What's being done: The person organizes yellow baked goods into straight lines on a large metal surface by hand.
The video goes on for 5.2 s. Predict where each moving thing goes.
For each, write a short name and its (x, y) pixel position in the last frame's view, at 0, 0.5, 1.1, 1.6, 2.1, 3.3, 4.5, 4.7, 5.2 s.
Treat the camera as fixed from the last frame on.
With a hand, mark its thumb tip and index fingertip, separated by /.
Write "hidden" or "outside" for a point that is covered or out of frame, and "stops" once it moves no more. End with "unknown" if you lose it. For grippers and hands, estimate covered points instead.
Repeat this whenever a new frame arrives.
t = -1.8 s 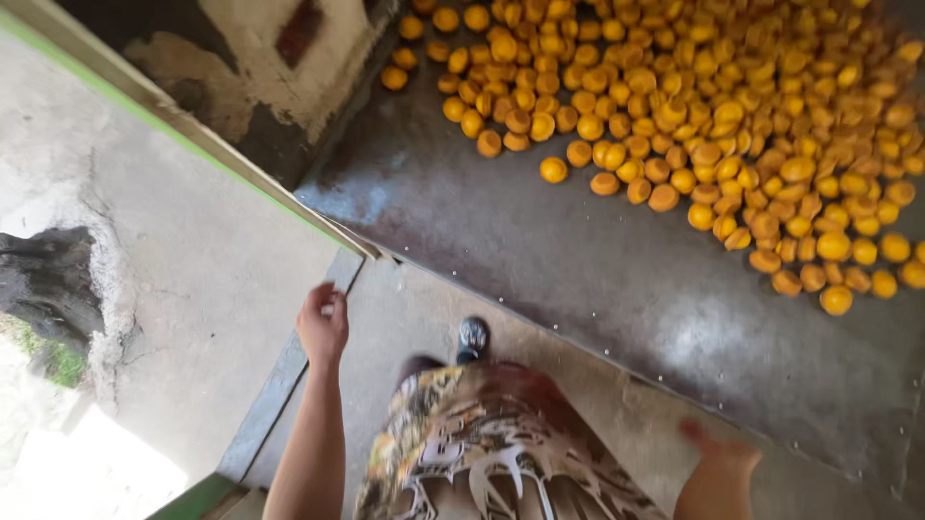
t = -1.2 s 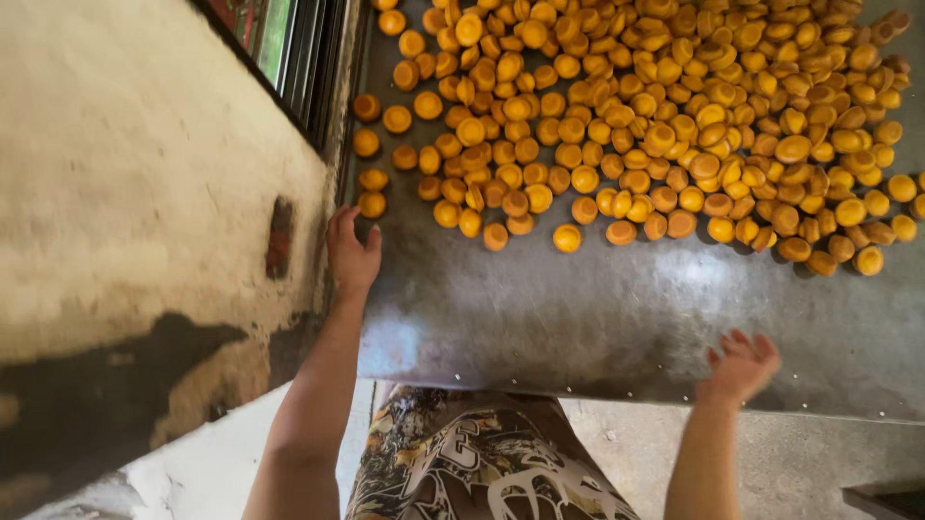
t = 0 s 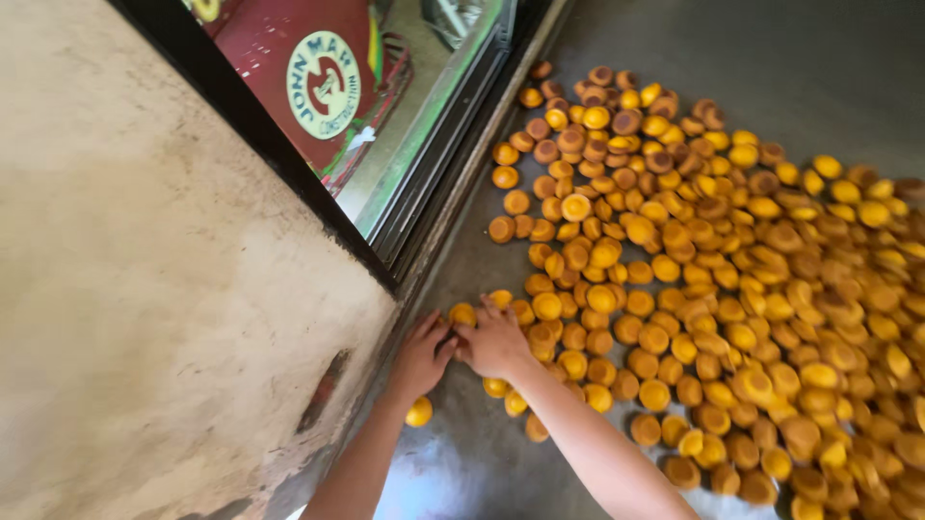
round yellow pastry: (418, 412) (418, 412) outside outside outside outside stops
round yellow pastry: hidden (477, 473) outside outside outside outside outside stops
round yellow pastry: hidden (508, 478) outside outside outside outside outside stops
left hand: (455, 345)/(449, 323) (483, 510)/(482, 473) outside outside outside outside outside outside outside
right hand: (459, 356)/(459, 328) outside/(498, 497) outside outside outside outside outside outside outside

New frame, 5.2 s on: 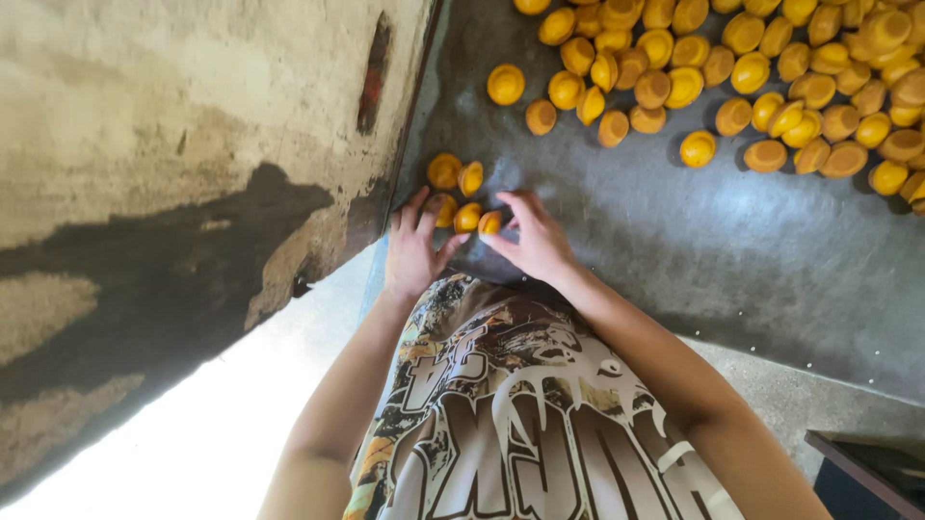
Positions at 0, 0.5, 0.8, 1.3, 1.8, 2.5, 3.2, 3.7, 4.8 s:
round yellow pastry: (504, 84) (522, 88) (505, 136) (491, 178) (496, 189) stops
round yellow pastry: (541, 116) (547, 131) (539, 174) (514, 181) (517, 194) stops
round yellow pastry: (544, 8) (544, 8) (544, 8) (544, 8) (507, 58) (459, 121) (464, 130) stops
round yellow pastry: hidden (576, 86) (576, 86) (576, 86) (538, 106) (497, 128) (482, 149) stops
round yellow pastry: hidden hidden (596, 103) (596, 103) (596, 103) (596, 103) (589, 113) (510, 146) (503, 160)
round yellow pastry: (613, 129) (613, 129) (613, 129) (613, 129) (613, 129) (613, 129) (611, 140) (611, 142) (532, 155)
left hand: (464, 238)/(440, 196) (519, 116)/(528, 76) (505, 166)/(514, 115) (486, 205)/(507, 148) (521, 48)/outside (462, 146)/(462, 89) (602, 126)/(585, 100) (521, 156)/(512, 133) (549, 93)/(546, 41)
right hand: (488, 239)/(501, 196) (539, 152)/(557, 119) (527, 191)/(546, 184) (507, 180)/(526, 166) (546, 125)/(541, 92) (490, 141)/(498, 110) (593, 155)/(619, 132) (605, 149)/(629, 150) (587, 120)/(613, 97)

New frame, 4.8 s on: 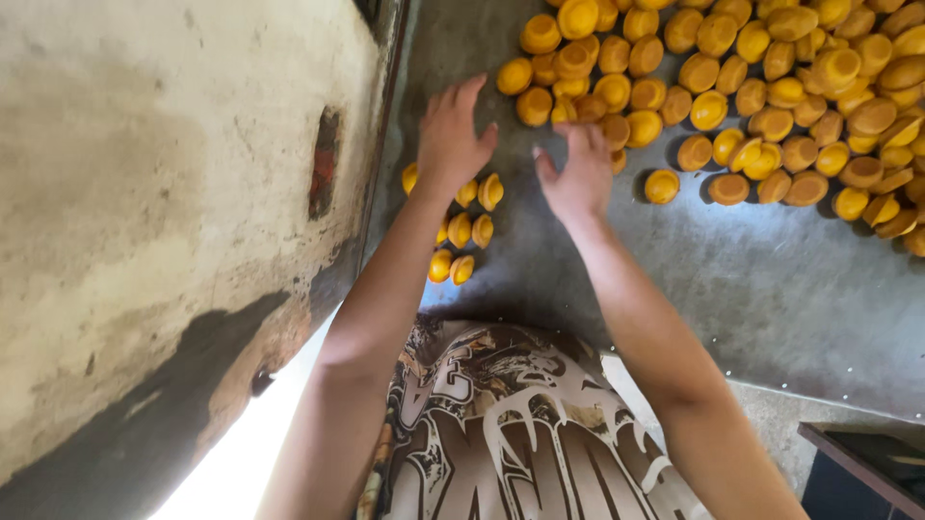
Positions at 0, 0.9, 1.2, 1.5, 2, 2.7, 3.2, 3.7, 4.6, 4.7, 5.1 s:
round yellow pastry: (515, 75) (410, 135) (407, 138) (420, 126) stops
round yellow pastry: (564, 113) (517, 151) (436, 140) (445, 128) stops
round yellow pastry: hidden (511, 23) (511, 23) (511, 23) (523, 27) (537, 31) (478, 131) stops
round yellow pastry: (533, 105) (533, 105) (533, 105) (534, 124) (534, 152) (551, 150) (510, 137) (496, 133) stops
round yellow pastry: hidden hidden hidden hidden hidden (539, 59) (539, 59) (539, 59) (552, 140) (515, 153) (502, 291)
round yellow pastry: (662, 186) (662, 186) (662, 186) (662, 186) (662, 186) (662, 186) (662, 186) (662, 186) (628, 231) (626, 234) (579, 283)
left hand: (491, 129)/(480, 78) (422, 151)/(414, 112) (415, 152)/(410, 113) (421, 146)/(414, 84) (511, 67)/(519, 15) (514, 68)/(537, 9) (474, 162)/(483, 117) (515, 94)/(519, 53) (563, 159)/(549, 120) (529, 173)/(518, 137) (496, 307)/(500, 287)
right hand: (534, 152)/(557, 128) (502, 164)/(521, 128) (429, 155)/(436, 114) (469, 130)/(476, 89) (525, 170)/(537, 137) (538, 175)/(546, 132) (500, 156)/(510, 120) (567, 102)/(595, 56) (613, 226)/(633, 214) (608, 235)/(635, 220) (559, 280)/(589, 276)

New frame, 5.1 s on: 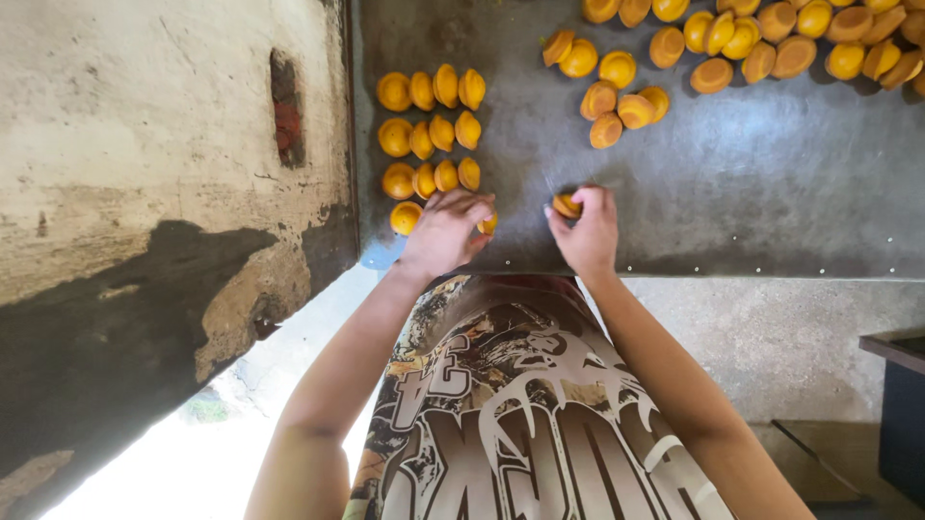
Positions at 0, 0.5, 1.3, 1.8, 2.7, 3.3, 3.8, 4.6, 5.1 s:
round yellow pastry: (486, 221) (474, 228) (452, 202) stops
round yellow pastry: (567, 205) (497, 223) (477, 199) stops
round yellow pastry: (606, 131) (606, 131) (565, 128) (538, 125) (513, 190) stops
round yellow pastry: (633, 110) (633, 110) (607, 100) (590, 97) (538, 186) stops
round yellow pastry: (558, 46) (558, 46) (558, 46) (558, 46) (558, 46) (510, 30) (554, 180) (560, 186) (560, 186)
round yellow pastry: (598, 100) (598, 100) (598, 100) (598, 100) (598, 100) (569, 108) (598, 174) (583, 185) (583, 185)
round yellow pastry: (578, 58) (578, 58) (578, 58) (578, 58) (578, 58) (578, 58) (578, 58) (567, 37) (599, 137)
round yellow pastry: (652, 104) (652, 104) (652, 104) (652, 104) (652, 104) (652, 104) (652, 104) (637, 78) (647, 166)
left hand: (485, 241)/(485, 218) (470, 246)/(478, 216) (577, 139)/(599, 106) (545, 148)/(538, 113) (520, 190)/(536, 135) (518, 58)/(506, 15) (552, 209)/(550, 171) (551, 82)/(561, 25) (590, 170)/(596, 130)
right hand: (549, 209)/(578, 199) (490, 238)/(504, 217) (606, 129)/(619, 118) (578, 121)/(591, 76) (554, 165)/(569, 137) (559, 126)/(576, 103) (585, 193)/(601, 178) (609, 102)/(645, 60) (625, 186)/(648, 154)

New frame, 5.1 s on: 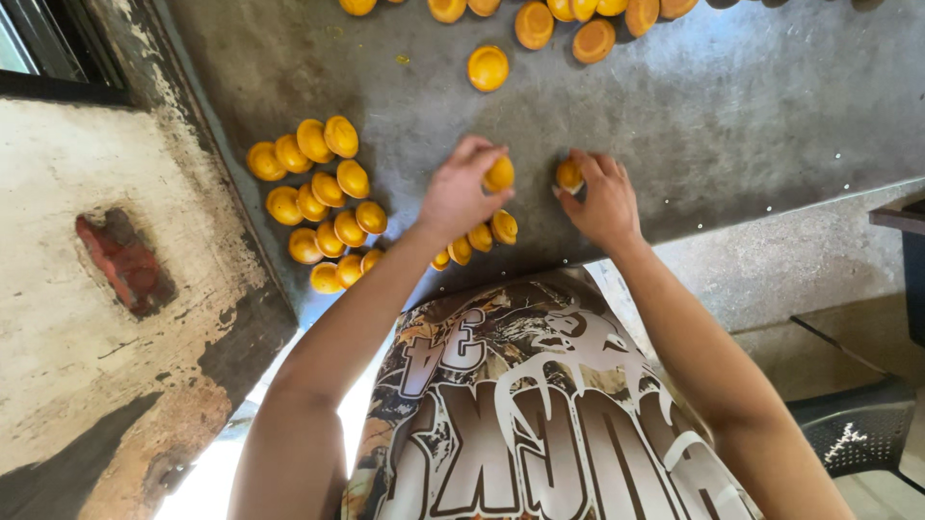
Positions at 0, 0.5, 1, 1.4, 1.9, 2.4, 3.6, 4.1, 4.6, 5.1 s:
round yellow pastry: (497, 173) (521, 203) (403, 267) stops
round yellow pastry: (569, 173) (543, 193) (424, 258) stops
round yellow pastry: (487, 68) (487, 68) (482, 69) (462, 137) (558, 186) (582, 171) (444, 247) stops
round yellow pastry: (533, 25) (533, 25) (533, 25) (514, 51) (616, 188) (619, 164) (463, 241) stops
round yellow pastry: (593, 40) (593, 40) (593, 40) (593, 40) (593, 40) hidden (493, 79) (454, 69) (460, 147) (506, 219)
round yellow pastry: (642, 13) (642, 13) (642, 13) (642, 13) hidden hidden (533, 50) (507, 101) (558, 192) (543, 205)
left hand: (509, 195)/(501, 152) (526, 222)/(518, 181) (497, 117)/(481, 58) (485, 155)/(459, 122) (563, 202)/(555, 158) (573, 192)/(574, 146) (507, 126)/(484, 72) (471, 86)/(451, 58) (454, 155)/(450, 123) (511, 240)/(509, 206)
right hand: (559, 192)/(573, 151) (539, 212)/(543, 183) (535, 109)/(537, 70) (512, 76)/(518, 44) (606, 192)/(622, 181) (599, 174)/(605, 153) (544, 85)/(545, 42) (505, 115)/(521, 85) (553, 210)/(570, 202) (539, 225)/(552, 195)

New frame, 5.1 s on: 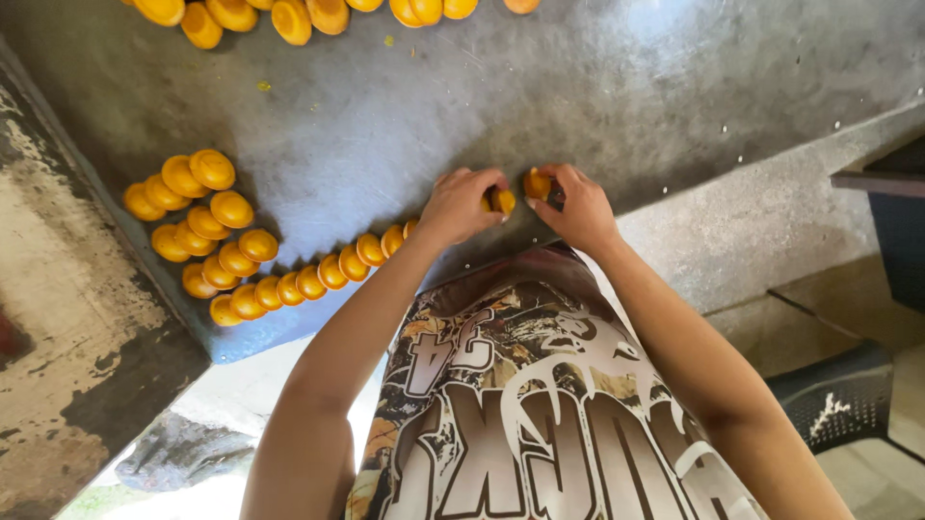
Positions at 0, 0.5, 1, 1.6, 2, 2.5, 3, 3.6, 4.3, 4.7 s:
round yellow pastry: (500, 199) (483, 231) stops
round yellow pastry: (536, 183) (503, 221) stops
round yellow pastry: outside outside (397, 21) (488, 153) (533, 198) (524, 215) stops
round yellow pastry: outside outside (518, 31) (604, 177) (571, 176) (548, 205) stops
round yellow pastry: outside outside outside outside outside outside (378, 116) (423, 134) (580, 193) (574, 205)
round yellow pastry: outside outside outside outside outside outside outside (613, 130) (610, 172) (595, 192)
left hand: (506, 221)/(502, 187) (459, 182)/(452, 138) (420, 62)/(402, 9) (492, 167)/(470, 124) (536, 218)/(531, 172) (508, 222)/(501, 168) (418, 158)/(391, 105) (446, 146)/(415, 111) (584, 210)/(571, 177) (550, 188)/(541, 133)
right hand: (533, 204)/(544, 174) (518, 165)/(532, 136) (513, 51)/(545, 26) (589, 186)/(608, 154) (557, 190)/(571, 162) (555, 184)/(570, 154) (468, 26)/outside (628, 125)/(633, 113) (599, 186)/(615, 158) (598, 154)/(615, 125)

